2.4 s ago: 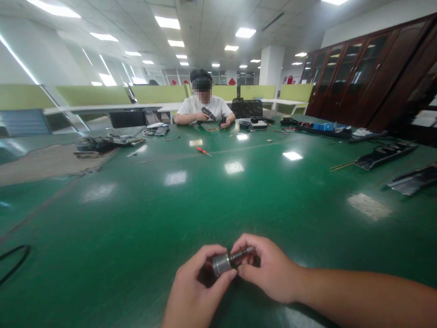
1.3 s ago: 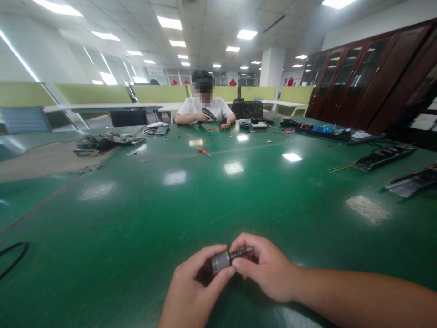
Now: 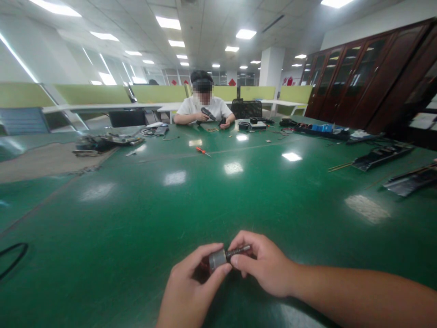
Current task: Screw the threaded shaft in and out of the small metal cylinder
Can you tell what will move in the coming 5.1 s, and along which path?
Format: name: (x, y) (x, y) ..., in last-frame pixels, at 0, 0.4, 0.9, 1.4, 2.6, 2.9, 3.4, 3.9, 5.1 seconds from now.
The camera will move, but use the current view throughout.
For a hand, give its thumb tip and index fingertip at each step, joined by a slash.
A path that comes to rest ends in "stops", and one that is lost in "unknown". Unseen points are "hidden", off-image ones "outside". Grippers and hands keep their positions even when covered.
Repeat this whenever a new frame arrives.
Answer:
small metal cylinder with threaded shaft: (224, 258) (223, 258) (223, 258) (222, 258) (221, 257) (220, 257) (219, 257) (218, 257) (215, 256)
left hand: (226, 264)/(224, 252) (226, 264)/(223, 252) (225, 264)/(222, 252) (225, 265)/(222, 252) (223, 263)/(219, 250) (223, 264)/(220, 250) (222, 263)/(219, 250) (221, 264)/(218, 251) (219, 262)/(214, 250)
right hand: (232, 263)/(232, 257) (232, 263)/(232, 258) (232, 262)/(232, 258) (233, 261)/(234, 258) (233, 257)/(236, 257) (233, 255)/(237, 257) (234, 255)/(239, 256) stops

